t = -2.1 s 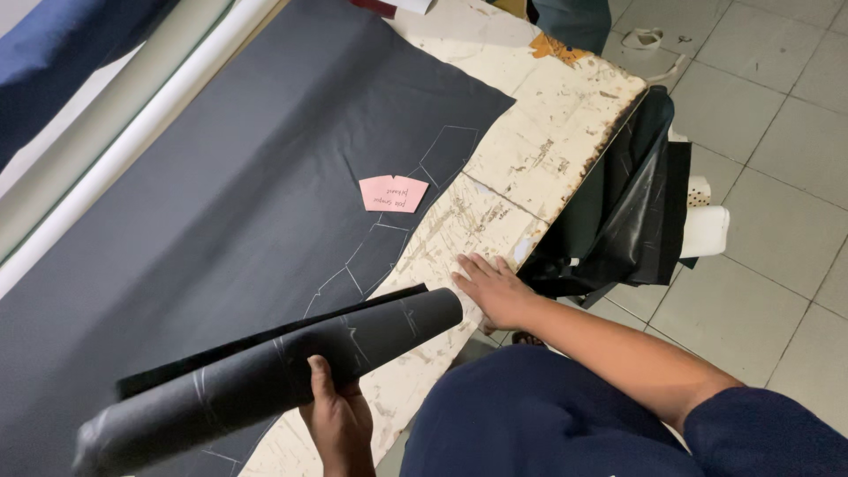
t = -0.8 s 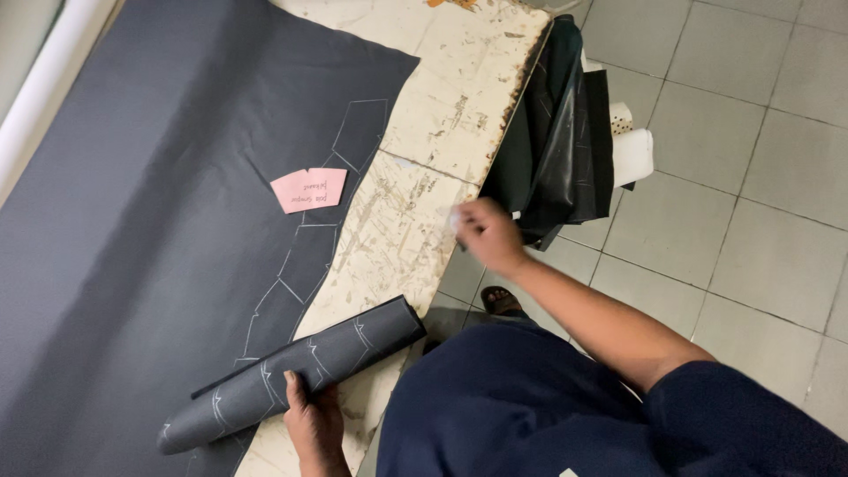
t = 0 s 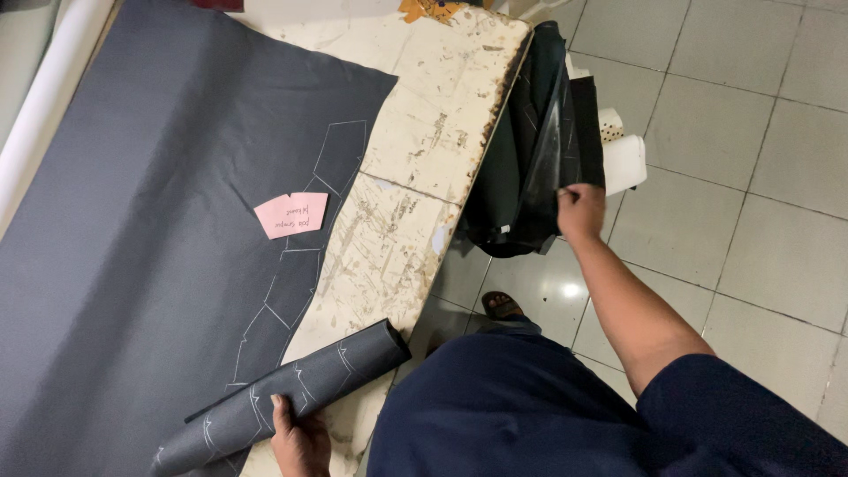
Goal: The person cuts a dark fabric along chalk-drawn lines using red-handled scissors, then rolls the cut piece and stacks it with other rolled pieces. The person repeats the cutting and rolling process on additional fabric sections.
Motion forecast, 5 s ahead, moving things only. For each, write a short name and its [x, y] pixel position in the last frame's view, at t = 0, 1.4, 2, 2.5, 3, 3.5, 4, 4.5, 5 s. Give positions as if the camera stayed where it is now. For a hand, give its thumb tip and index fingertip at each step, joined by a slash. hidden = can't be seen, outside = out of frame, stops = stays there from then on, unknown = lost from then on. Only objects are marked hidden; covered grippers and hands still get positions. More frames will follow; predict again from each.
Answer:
large chalk-marked dark fabric roll: [281, 397] [281, 395] [216, 428] [143, 470] outside stops
slim chalk-marked dark fabric roll: [584, 136] [662, 110] [488, 150] [293, 249] [231, 326] [286, 335] [296, 331] [290, 335] [279, 356]
left hand: [269, 395]/[288, 382] [270, 393]/[285, 380] [284, 376]/[282, 364] [249, 380]/[194, 392] [288, 357]/[291, 334] [306, 375]/[297, 353] [308, 385]/[293, 363] [303, 394]/[280, 376] [284, 412]/[258, 392]
right hand: [554, 182]/[569, 178] [663, 166]/[677, 146] [560, 210]/[547, 188] [400, 246]/[387, 230] [351, 309]/[320, 292] [385, 294]/[367, 282] [400, 294]/[390, 282] [395, 307]/[386, 291] [388, 327]/[381, 300]

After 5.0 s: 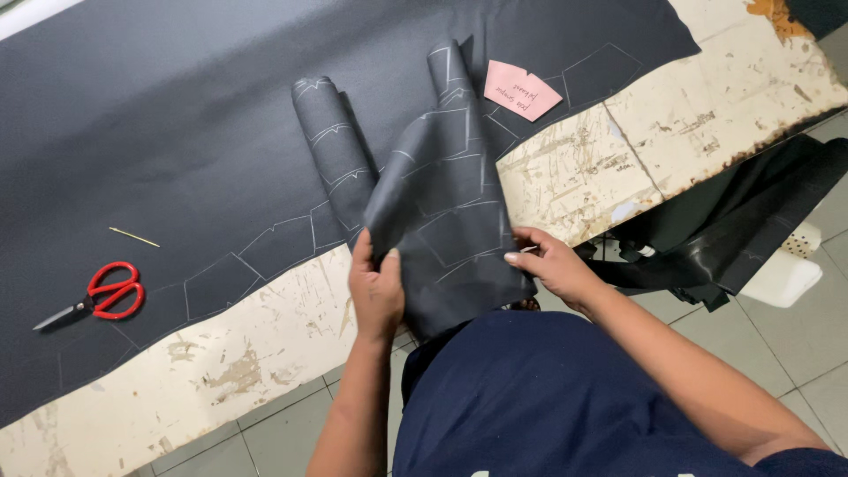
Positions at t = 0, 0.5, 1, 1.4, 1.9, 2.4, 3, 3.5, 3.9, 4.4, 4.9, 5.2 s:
slim chalk-marked dark fabric roll: [448, 205] [383, 227] [397, 233] [460, 196] [421, 208] [369, 225] [432, 203] [434, 214] [441, 212] [472, 167] [337, 135] [372, 115]
left hand: [393, 252]/[380, 220] [282, 291]/[265, 255] [318, 297]/[302, 260] [383, 265]/[371, 230] [301, 291]/[284, 256] [223, 337]/[200, 310] [294, 312]/[277, 281] [282, 316]/[268, 286] [294, 312]/[273, 290] [386, 275]/[380, 238] [426, 226]/[422, 218] [385, 191]/[386, 144]
right hand: [508, 257]/[508, 232] [493, 242]/[492, 229] [471, 220]/[471, 199] [532, 220]/[545, 181] [519, 210]/[544, 184] [474, 224]/[503, 175] [561, 182]/[575, 152] [546, 200]/[570, 167] [548, 191]/[579, 155] [586, 204]/[564, 158] [512, 241]/[488, 253] [485, 253]/[467, 253]

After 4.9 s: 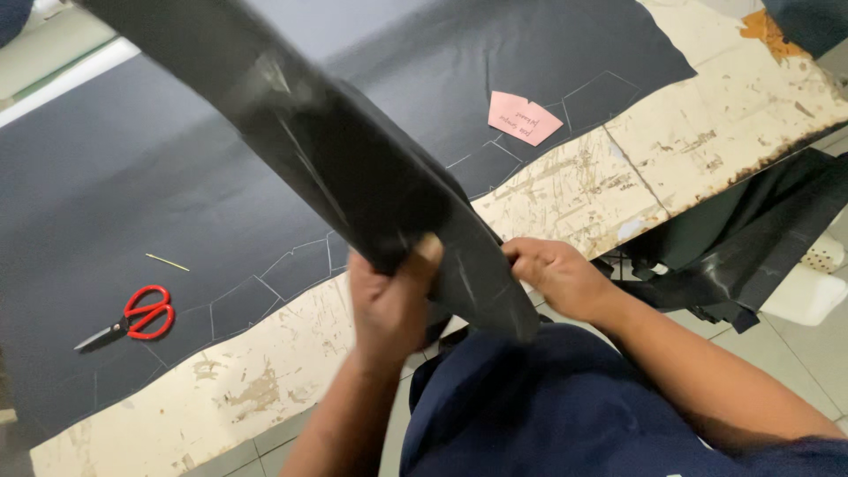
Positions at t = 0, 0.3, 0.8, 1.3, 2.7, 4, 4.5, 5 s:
slim chalk-marked dark fabric roll: [351, 166] [382, 148] [467, 210] [453, 229] [392, 212] [337, 271] [359, 258] [407, 164]
left hand: [431, 246]/[428, 238] [391, 214]/[391, 173] [394, 214]/[396, 202] [398, 237]/[396, 221] [299, 268]/[294, 256] [138, 398]/[119, 384] [172, 360]/[163, 351] [187, 311]/[149, 293]
right hand: [517, 259]/[496, 272] [493, 272]/[476, 273] [609, 217]/[582, 199] [687, 212]/[703, 190] [508, 155]/[504, 124] [489, 237]/[517, 190] [500, 209]/[516, 185] [642, 122]/[647, 83]

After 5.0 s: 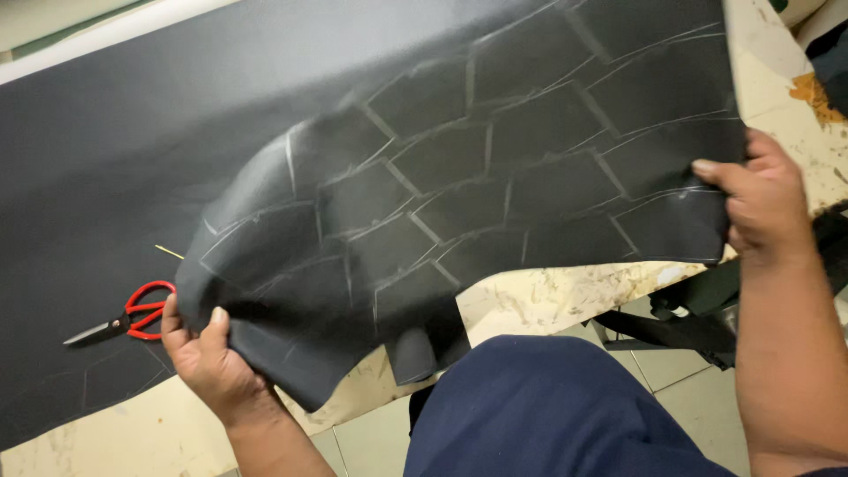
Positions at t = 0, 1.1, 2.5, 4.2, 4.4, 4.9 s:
large chalk-marked dark fabric roll: [417, 355] [417, 355] [417, 355] [363, 247] stops
slim chalk-marked dark fabric roll: [470, 186] [817, 59] [555, 231] [729, 65] [565, 172] [547, 200]
left hand: [219, 314]/[178, 291] [486, 221]/[469, 168] [475, 279]/[461, 256] [393, 308]/[346, 281] [394, 307]/[339, 283] [400, 312]/[340, 290]
right hand: [701, 171]/[711, 133] [846, 149]/outside [543, 338]/[544, 300] [736, 131]/[740, 104] [602, 224]/[591, 202] [560, 248]/[571, 220]

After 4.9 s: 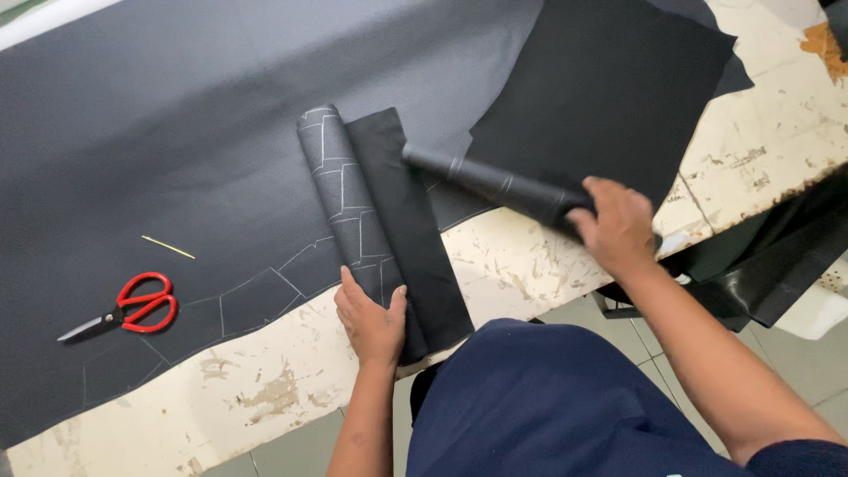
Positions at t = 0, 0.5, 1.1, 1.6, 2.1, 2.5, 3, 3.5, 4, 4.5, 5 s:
large chalk-marked dark fabric roll: [360, 228] [368, 229] [405, 217] [410, 218] [408, 218] [409, 217] [379, 221] [419, 196] [405, 192] [399, 188] [401, 195]
slim chalk-marked dark fabric roll: [556, 166] [554, 131] [569, 91] [589, 67] [588, 111] [590, 82] [443, 199] [448, 171] [454, 184] stops
small chalk-marked dark fabric roll: [802, 272] [802, 272] [802, 272] [802, 272] [802, 272] [802, 272] [802, 272] [802, 272] [802, 272] outside outside
left hand: [403, 291]/[339, 270] [425, 296]/[379, 262] [439, 286]/[388, 256] [444, 285]/[394, 258] [443, 285]/[392, 256] [442, 278]/[403, 259] [424, 276]/[392, 256] [488, 288]/[479, 248] [488, 288]/[483, 254] [501, 296]/[476, 268] [521, 314]/[490, 278]
right hand: [571, 217]/[582, 187] [578, 168]/[592, 141] [621, 120]/[639, 93] [646, 122]/[648, 102] [640, 162]/[657, 136] [650, 154]/[662, 128] [482, 272]/[481, 231] [495, 283]/[495, 258] [729, 306]/[728, 299] [825, 283]/outside [828, 279]/[827, 277]

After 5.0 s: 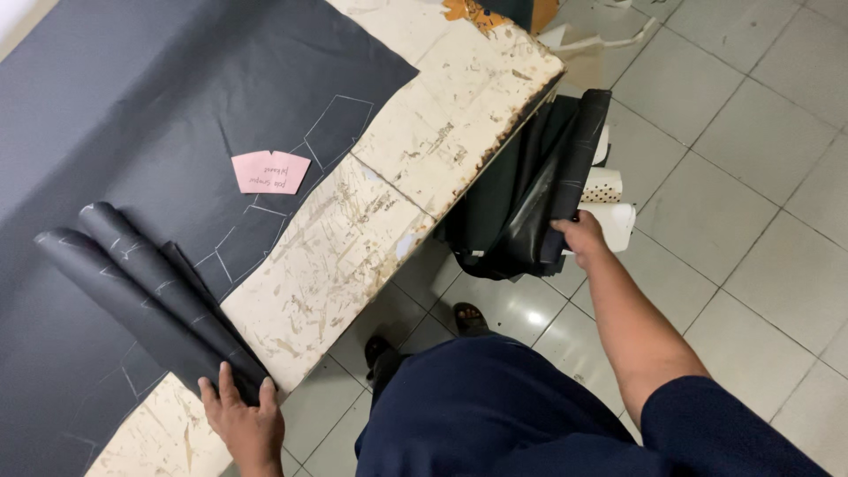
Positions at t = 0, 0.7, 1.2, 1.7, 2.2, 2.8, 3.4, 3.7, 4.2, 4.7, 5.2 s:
large chalk-marked dark fabric roll: [139, 315] [141, 313] [140, 320] outside stops
small chalk-marked dark fabric roll: [578, 166] [690, 138] [546, 120] [253, 384] [142, 298] [122, 362] [152, 359] [22, 409] outside [10, 390] [133, 316]
left hand: [268, 379]/[221, 363] [279, 374]/[227, 357] [273, 378]/[215, 367] [286, 378]/[246, 362] [129, 379]/[132, 346] [80, 408]/[133, 369] [114, 425]/[137, 382] [48, 473]/[72, 418] [55, 467]/[27, 433] [60, 468]/[55, 431] [161, 406]/[160, 393]
right hand: [546, 215]/[555, 209] [681, 194]/[691, 170] [605, 211]/[608, 170] [376, 341]/[339, 330] [246, 308]/[252, 265] [197, 349]/[200, 311] [234, 316]/[237, 279] [260, 309]/[268, 275] [148, 451]/[98, 398] [150, 377]/[138, 343] [190, 355]/[189, 304]

